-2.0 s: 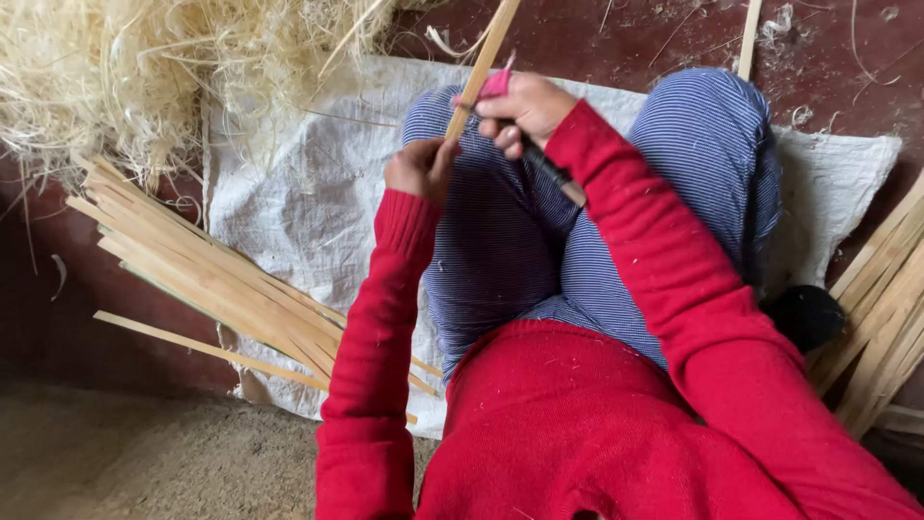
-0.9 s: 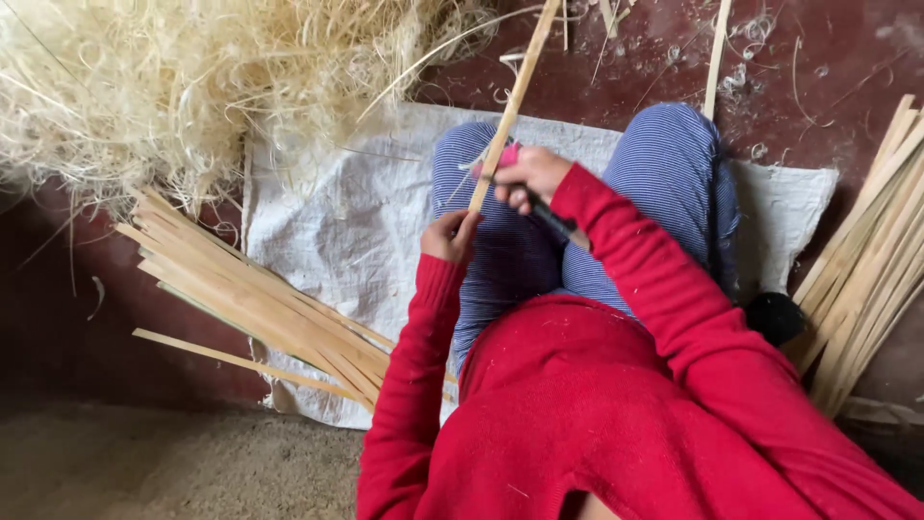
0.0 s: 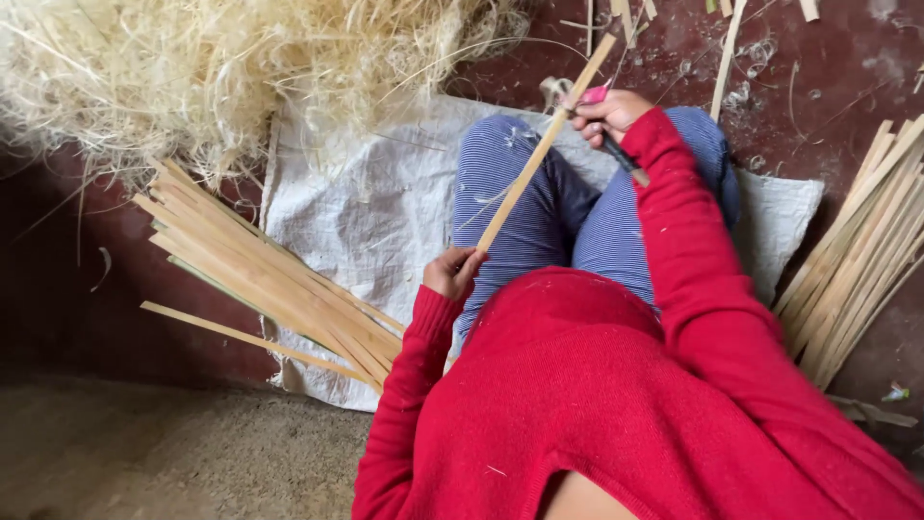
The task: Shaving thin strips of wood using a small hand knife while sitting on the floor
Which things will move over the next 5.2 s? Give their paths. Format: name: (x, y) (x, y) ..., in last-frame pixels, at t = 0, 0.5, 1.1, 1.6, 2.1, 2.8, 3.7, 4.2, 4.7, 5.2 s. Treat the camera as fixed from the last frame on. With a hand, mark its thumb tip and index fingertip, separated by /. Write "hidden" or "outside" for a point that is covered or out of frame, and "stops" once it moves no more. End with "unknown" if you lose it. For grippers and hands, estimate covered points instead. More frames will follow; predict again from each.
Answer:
small black-handled knife: (608, 143) (614, 125) (650, 162) (653, 156) (646, 169) (648, 166) (648, 172) (646, 171) (646, 169) (655, 162)
long flat bamboo strip: (546, 143) (521, 161) (580, 153) (591, 143) (602, 132) (553, 213) (569, 189) (563, 197) (559, 208) (543, 198)
left hand: (482, 253)/(488, 260) (452, 270)/(456, 273) (591, 153)/(582, 150) (574, 172)/(565, 180) (586, 161)/(577, 171) (533, 247)/(531, 252) (585, 177)/(580, 184) (570, 199)/(566, 201) (564, 205)/(561, 218) (547, 196)/(548, 207)
right hand: (573, 112)/(563, 106) (581, 90)/(562, 84) (630, 113)/(632, 113) (629, 115)/(635, 112) (612, 136)/(606, 127) (612, 131)/(615, 125) (610, 139)/(611, 136) (606, 140)/(602, 134) (612, 138)/(593, 119) (630, 104)/(610, 108)

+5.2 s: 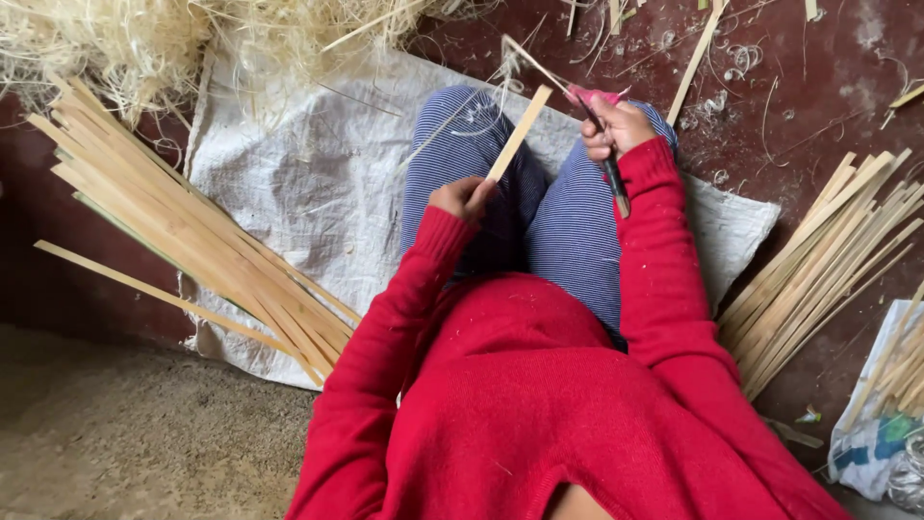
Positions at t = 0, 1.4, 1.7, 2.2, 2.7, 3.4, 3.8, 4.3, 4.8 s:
long flat bamboo strip: (488, 183) (582, 108) (572, 121) (519, 174) (478, 218) (515, 186) (540, 159) (542, 161) (543, 152)
left hand: (492, 182)/(494, 194) (558, 141)/(542, 158) (525, 173)/(522, 177) (470, 230)/(466, 237) (444, 259)/(436, 281) (514, 205)/(506, 191) (508, 112)/(490, 99) (530, 172)/(520, 156) (530, 167)/(516, 174)
right hand: (591, 94)/(571, 96) (575, 122)/(566, 107) (577, 119)/(573, 107) (576, 119)/(574, 107) (572, 122)/(572, 116) (598, 92)/(599, 113) (605, 105)/(584, 107) (599, 90)/(612, 113) (609, 88)/(606, 102)

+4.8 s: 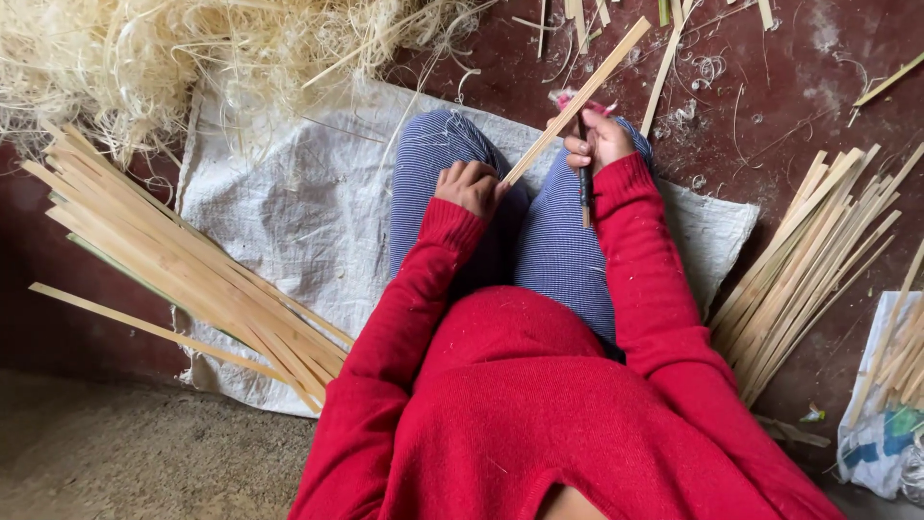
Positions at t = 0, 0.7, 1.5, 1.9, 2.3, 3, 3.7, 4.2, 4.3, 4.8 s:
small black-handled knife: (583, 170) (588, 165) (600, 156) (600, 152) (589, 169) (585, 186) (583, 169) stops
long flat bamboo strip: (520, 168) (526, 158) (562, 137) (561, 141) (552, 140) (565, 131) (557, 135) (534, 154) (531, 154) (521, 173)
left hand: (508, 183)/(496, 190) (507, 181)/(495, 190) (505, 205)/(490, 205) (476, 242)/(474, 232) (475, 231)/(479, 223) (531, 134)/(531, 116) (534, 147)/(543, 167) (595, 283)/(610, 261) (594, 266)/(585, 263) (434, 194)/(433, 192)
right hand: (578, 104)/(576, 117) (589, 104)/(581, 126) (605, 100)/(604, 115) (610, 100)/(607, 116) (584, 106)/(576, 129) (567, 126)/(569, 147) (579, 111)/(579, 116) (586, 103)/(584, 99) (583, 103)/(581, 97) (592, 107)/(582, 106)

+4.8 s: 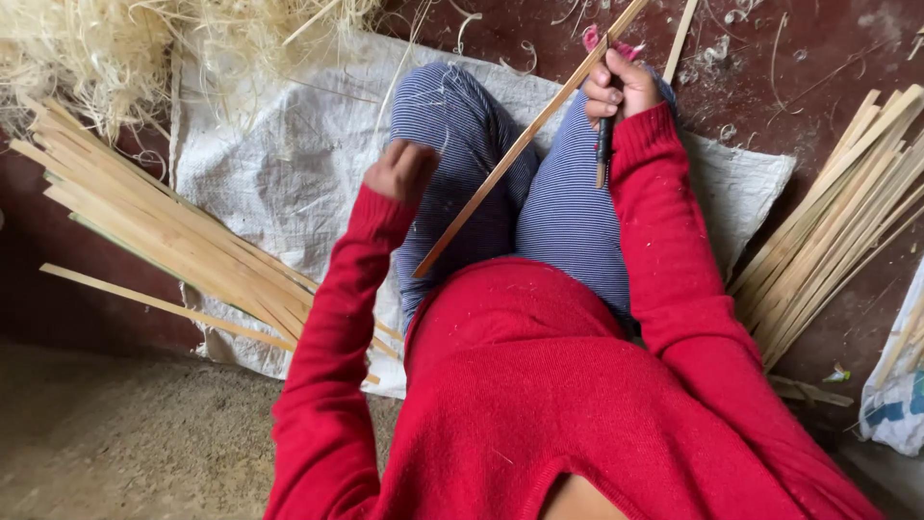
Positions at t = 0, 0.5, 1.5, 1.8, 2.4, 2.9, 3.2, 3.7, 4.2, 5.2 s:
small black-handled knife: (603, 123) (610, 125) (606, 129) (608, 122) (583, 157) (574, 167) (573, 168) (583, 151) (570, 181) (566, 176)
long flat bamboo strip: (530, 133) (543, 142) (541, 137) (546, 129) (539, 111) (536, 111) (537, 112) (534, 110) (540, 98) (543, 92)
left hand: (434, 161)/(433, 159) (473, 184)/(493, 142) (469, 105)/(435, 60) (545, 161)/(539, 155) (539, 124)/(545, 130) (531, 137)/(531, 150) (530, 135)/(524, 154) (500, 166)/(512, 186) (524, 143)/(532, 136) (520, 140)/(517, 134)
right hand: (609, 53)/(598, 52) (611, 57)/(599, 49) (609, 61)/(602, 59) (610, 60)/(602, 64) (554, 112)/(533, 93) (533, 128)/(526, 118) (531, 131)/(521, 120) (545, 105)/(543, 100) (530, 140)/(526, 123) (525, 136)/(532, 132)

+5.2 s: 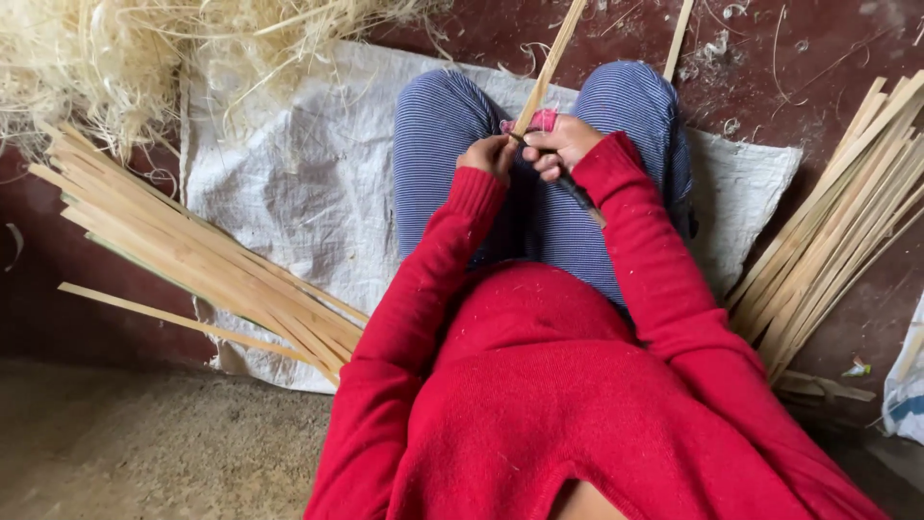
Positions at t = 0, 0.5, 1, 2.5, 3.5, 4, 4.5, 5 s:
small black-handled knife: (563, 178) (563, 168) (571, 129) (611, 139) (623, 131) (614, 145) (613, 135) (613, 131)
long flat bamboo strip: (537, 95) (522, 96) (507, 116) (585, 78) (569, 103) (587, 65) (584, 54) (564, 87)
left hand: (516, 143)/(514, 138) (482, 200)/(484, 194) (462, 239)/(470, 239) (567, 104)/(561, 114) (470, 232)/(471, 227) (542, 138)/(539, 142) (548, 122)/(546, 127) (500, 203)/(503, 202)
right hand: (520, 139)/(527, 135) (523, 133)/(521, 127) (534, 92)/(536, 88) (577, 93)/(566, 80) (586, 86)/(589, 76) (582, 94)/(590, 105) (578, 89)/(580, 87) (581, 85)/(568, 72)

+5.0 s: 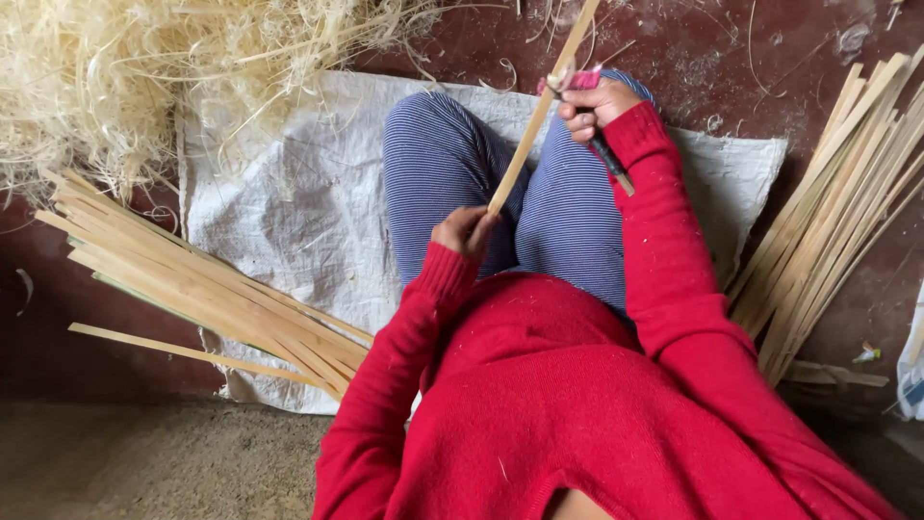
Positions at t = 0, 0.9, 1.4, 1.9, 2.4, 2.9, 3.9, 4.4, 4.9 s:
small black-handled knife: (598, 140) (629, 103) (610, 151) (596, 154) (601, 151) stops
long flat bamboo strip: (546, 101) (511, 197) (572, 70) (579, 75) (554, 114) (535, 147) (494, 213) (506, 146) (557, 104)
left hand: (492, 218)/(496, 216) (426, 326)/(434, 327) (533, 147)/(531, 151) (533, 153)/(533, 160) (484, 233)/(483, 230) (504, 218)/(495, 221) (487, 230)/(487, 232) (496, 175)/(499, 179) (552, 123)/(550, 133)
right hand: (562, 98)/(549, 86) (612, 47)/(605, 47) (581, 103)/(566, 90) (559, 117)/(549, 97) (565, 112)/(553, 92) (566, 105)/(555, 93) (569, 113)/(547, 88) (583, 92)/(578, 83) (568, 99)/(571, 102)

